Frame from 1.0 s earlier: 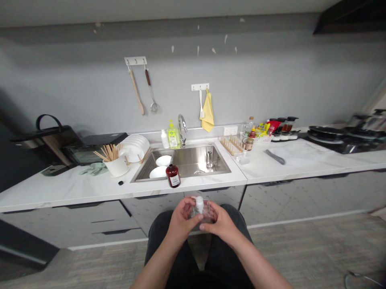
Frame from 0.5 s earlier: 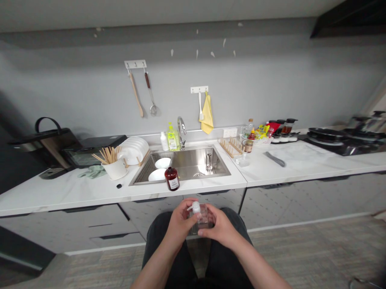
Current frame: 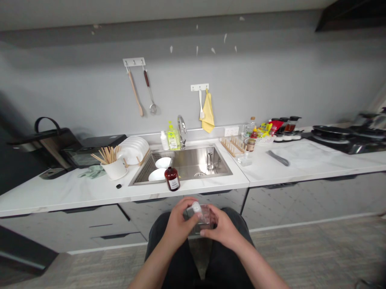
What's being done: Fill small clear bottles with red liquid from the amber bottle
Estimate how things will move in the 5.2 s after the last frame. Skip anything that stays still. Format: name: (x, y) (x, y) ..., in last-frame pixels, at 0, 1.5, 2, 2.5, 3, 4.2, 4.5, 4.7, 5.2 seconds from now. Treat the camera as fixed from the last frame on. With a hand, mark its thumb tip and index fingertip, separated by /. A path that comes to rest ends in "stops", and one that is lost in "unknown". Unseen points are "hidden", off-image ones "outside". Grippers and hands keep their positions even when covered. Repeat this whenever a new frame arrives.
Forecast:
small clear square bottle: (202, 218) (201, 208) (203, 206) (204, 204) (206, 202) (212, 187) (201, 159) (196, 152) (194, 156)
white pump cap with tube: (196, 207) (190, 193) (173, 193) (112, 189) (124, 183) stops
amber bottle with white label: (172, 179) (172, 179) (172, 179) (172, 179) (172, 179) (172, 175) (176, 156) (180, 150) (183, 154)
left hand: (200, 213)/(199, 210) (191, 196)/(191, 194) (173, 197)/(171, 194) (113, 190)/(109, 191) (124, 186)/(121, 189) (179, 177)/(171, 168) (182, 159)/(176, 151) (186, 154)/(181, 145) (187, 159)/(184, 149)
right hand: (199, 236)/(199, 212) (196, 220)/(200, 200) (199, 219)/(203, 200) (202, 212)/(205, 199) (203, 209)/(206, 197) (210, 194)/(214, 183) (200, 166)/(202, 157) (195, 158)/(197, 151) (194, 159)/(196, 155)

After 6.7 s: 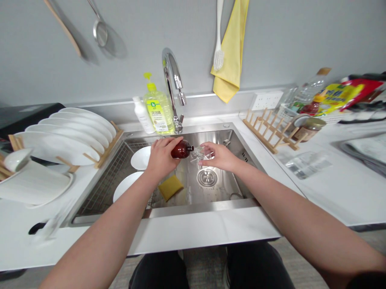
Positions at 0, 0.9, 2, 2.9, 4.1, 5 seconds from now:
amber bottle with white label: (179, 149) (176, 147) (174, 147) (174, 145) stops
left hand: (180, 157)/(183, 139) (175, 153)/(182, 138) (173, 152)/(184, 138) stops

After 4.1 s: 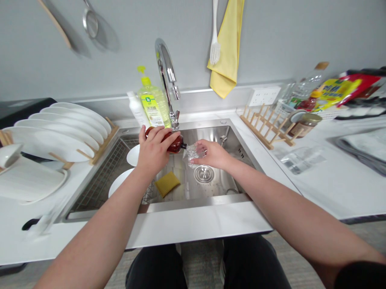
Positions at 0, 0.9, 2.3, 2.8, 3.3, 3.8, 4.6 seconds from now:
amber bottle with white label: (167, 140) (167, 139) (166, 139) (166, 139) (166, 138) (167, 137) (168, 131)

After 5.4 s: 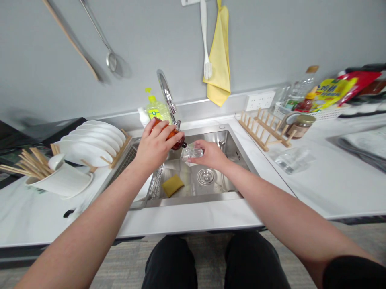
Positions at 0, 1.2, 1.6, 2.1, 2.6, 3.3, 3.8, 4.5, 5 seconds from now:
small clear square bottle: (192, 154) (191, 153) (191, 153) (191, 153) (189, 154) (199, 157) (302, 194) (302, 200) (300, 204)
amber bottle with white label: (168, 135) (170, 130) (170, 129) (166, 132) (165, 154) (166, 157) (168, 160) (146, 198) (149, 198)
left hand: (168, 141)/(183, 134) (170, 138)/(185, 133) (172, 139)/(184, 133) (166, 141)/(181, 132) (173, 158)/(162, 142) (174, 159)/(162, 149) (177, 164)/(164, 150) (152, 203)/(146, 182) (154, 205)/(148, 183)
right hand: (188, 161)/(192, 147) (187, 159)/(192, 146) (187, 159)/(192, 145) (187, 160)/(191, 145) (188, 162)/(190, 147) (197, 170)/(202, 151) (294, 199)/(307, 184) (294, 201)/(312, 190) (288, 207)/(329, 192)

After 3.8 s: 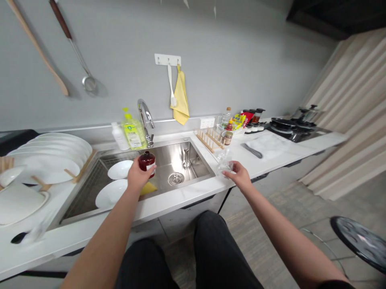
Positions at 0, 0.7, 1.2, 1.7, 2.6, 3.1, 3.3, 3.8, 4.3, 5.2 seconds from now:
small clear square bottle: (226, 169) (228, 174) (226, 174) (224, 173) (224, 173) (224, 173) (224, 173) (227, 174) (222, 209) outside
white pump cap with tube: (36, 231) (36, 231) (36, 231) (36, 231) (24, 238) (30, 236) (25, 240) (99, 247) (144, 259) (193, 287)
amber bottle with white label: (147, 164) (133, 191) (135, 191) (139, 203) stops
left hand: (155, 165)/(143, 156) (141, 191)/(130, 180) (142, 192)/(132, 181) (146, 208)/(134, 190) (34, 234)/(9, 239) (37, 233)/(25, 236) (28, 246)/(11, 249) (95, 263)/(89, 256) (135, 285)/(131, 269) outside
right hand: (222, 171)/(228, 164) (224, 174)/(232, 169) (221, 176)/(236, 166) (204, 207)/(201, 201) (187, 181)/(188, 180) (187, 182)/(187, 183) (197, 189)/(197, 190) (221, 178)/(235, 168) (219, 218)/(225, 199) outside/(210, 274)

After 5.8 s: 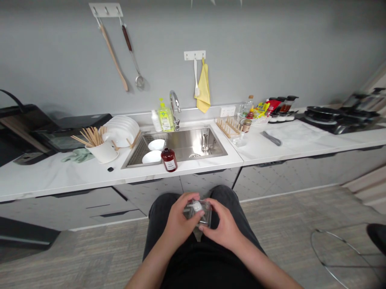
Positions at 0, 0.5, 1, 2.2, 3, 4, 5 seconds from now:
small clear square bottle: (201, 214) (202, 218) (203, 217) (203, 215) (215, 181) (246, 146) (242, 145)
white pump cap with tube: (197, 206) (199, 213) (201, 209) (199, 209) (216, 173) (247, 140) (243, 138)
left hand: (199, 212)/(199, 196) (192, 210)/(195, 195) (203, 220)/(196, 193) (202, 215)/(201, 195) (165, 183)/(166, 179) (142, 160)/(138, 159) (139, 160)/(137, 157)
right hand: (203, 226)/(204, 203) (205, 229)/(206, 204) (206, 228)/(207, 203) (206, 227)/(205, 202) (214, 188)/(220, 175) (241, 147)/(253, 145) (207, 156)/(210, 160)

